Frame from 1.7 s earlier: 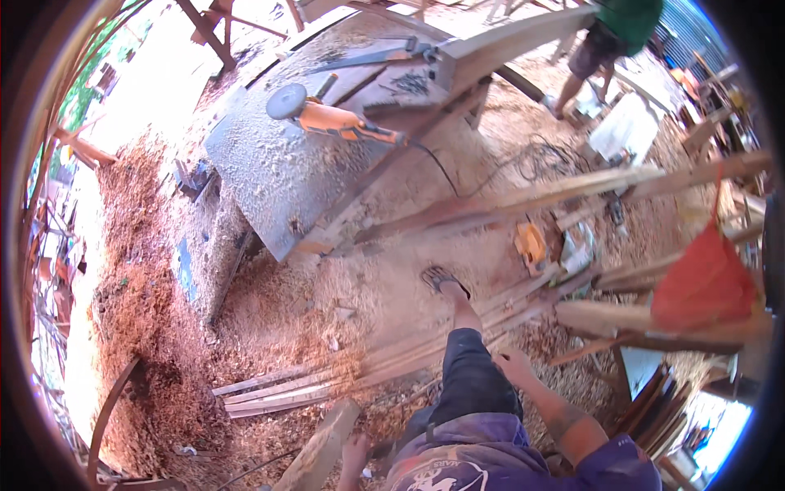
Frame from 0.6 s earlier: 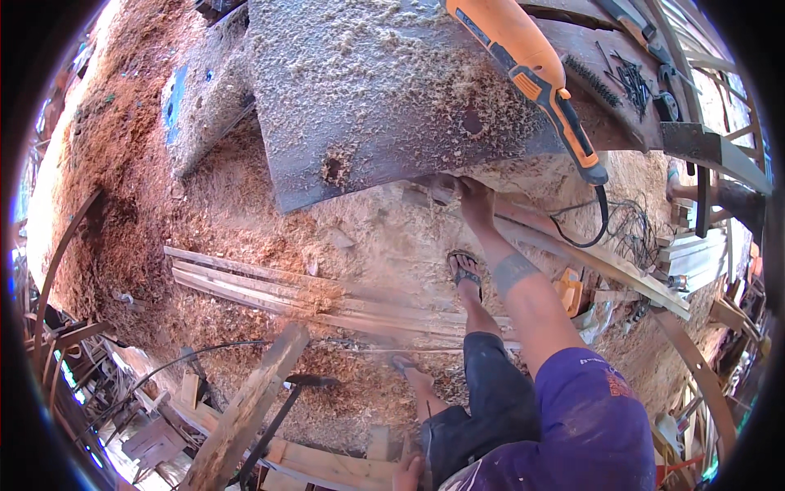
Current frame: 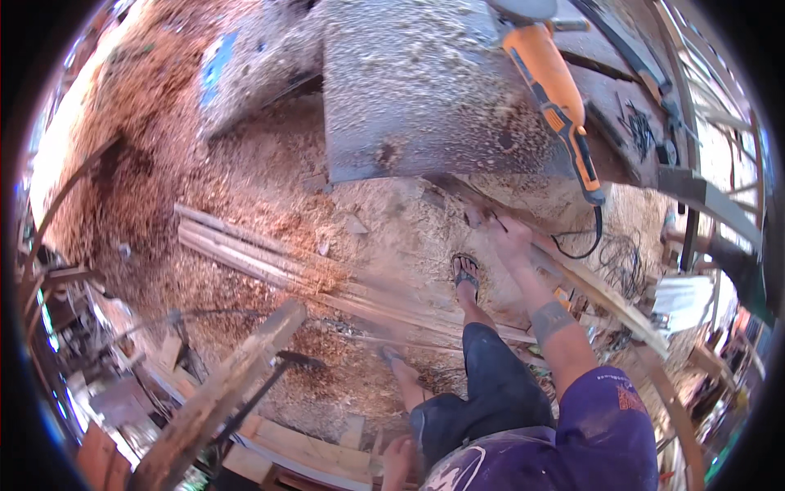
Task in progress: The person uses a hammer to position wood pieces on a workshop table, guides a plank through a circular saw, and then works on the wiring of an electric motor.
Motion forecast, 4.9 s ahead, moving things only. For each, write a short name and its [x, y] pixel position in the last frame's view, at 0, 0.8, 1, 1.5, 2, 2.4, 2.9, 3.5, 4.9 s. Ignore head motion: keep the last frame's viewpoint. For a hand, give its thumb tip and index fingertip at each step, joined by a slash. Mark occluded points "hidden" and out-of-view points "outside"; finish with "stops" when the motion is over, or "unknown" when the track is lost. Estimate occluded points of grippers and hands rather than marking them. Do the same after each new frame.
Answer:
small grey capacitor with wire leads: [476, 215] [315, 472] outside outside [195, 462] [127, 413] [98, 367] [90, 359] [144, 422]
left hand: [408, 441]/[410, 437] [313, 483]/[303, 475] outside outside [197, 462]/[192, 461] [130, 415]/[127, 414] [97, 368]/[95, 368] [91, 361]/[90, 362] [149, 430]/[148, 428]
right hand: [498, 219]/[499, 218] [327, 467]/[327, 465] [307, 489]/[306, 488] outside [193, 459]/[191, 459] [126, 412]/[126, 413] [96, 362]/[96, 363] [89, 355]/[89, 357] [142, 423]/[143, 421]

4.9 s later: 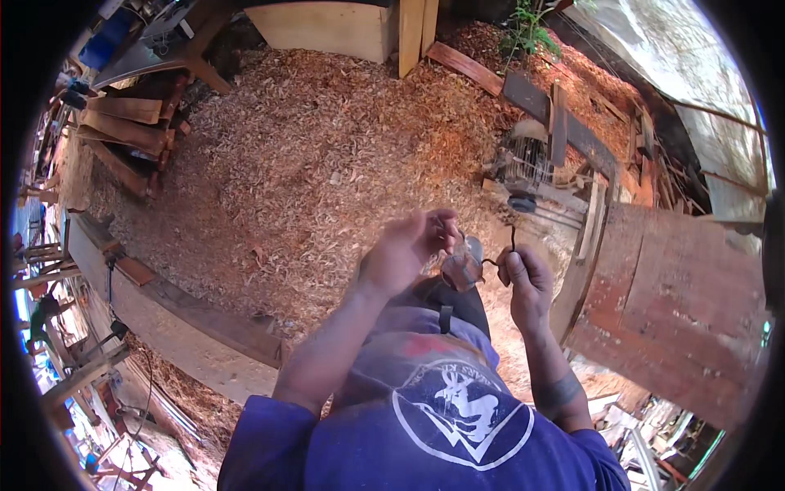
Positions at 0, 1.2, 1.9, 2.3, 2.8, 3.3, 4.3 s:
small grey capacitor with wire leads: [462, 264] [488, 162] [475, 180] [476, 177] [472, 194] [478, 193] [475, 183]
left hand: [410, 215]/[448, 217] [417, 202]/[408, 202] [461, 181]/[460, 183] [458, 183]/[455, 186] [498, 190]/[496, 189] [496, 194]/[495, 189] [478, 179]/[472, 179]
right hand: [511, 257]/[500, 263] [500, 168]/[498, 167] [483, 188]/[482, 185] [476, 190]/[477, 186] [480, 196]/[480, 196] [483, 195]/[482, 194] [479, 197]/[477, 200]

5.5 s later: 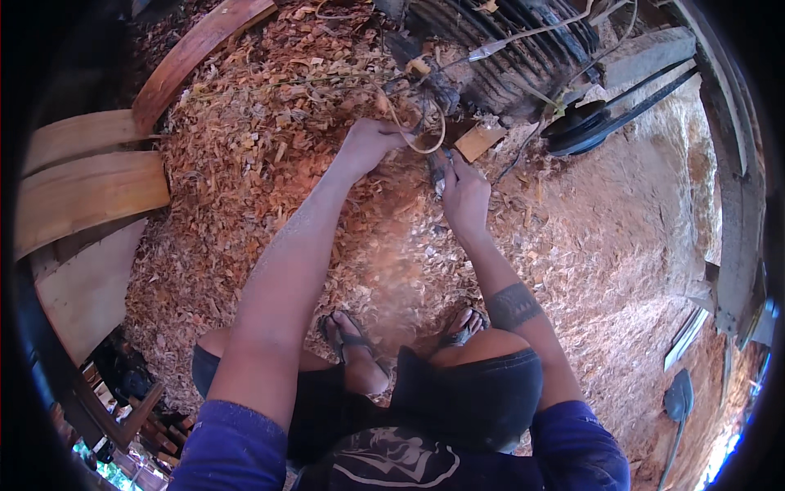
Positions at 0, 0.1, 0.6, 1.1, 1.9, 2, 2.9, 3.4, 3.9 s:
left hand: [409, 140]/[406, 133] [411, 141]/[409, 134] [413, 142]/[411, 135] [416, 142]/[417, 134] [368, 136]/[370, 130] [366, 136]/[368, 129] [328, 145]/[327, 148] [336, 155]/[329, 155] [297, 183]/[291, 183]
right hand: [449, 166]/[453, 152] [444, 164]/[445, 151] [433, 164]/[435, 163] [433, 169]/[434, 162] [430, 202]/[438, 182] [432, 219]/[440, 198] [485, 191]/[489, 199] [483, 201]/[483, 200] [512, 251]/[510, 246]

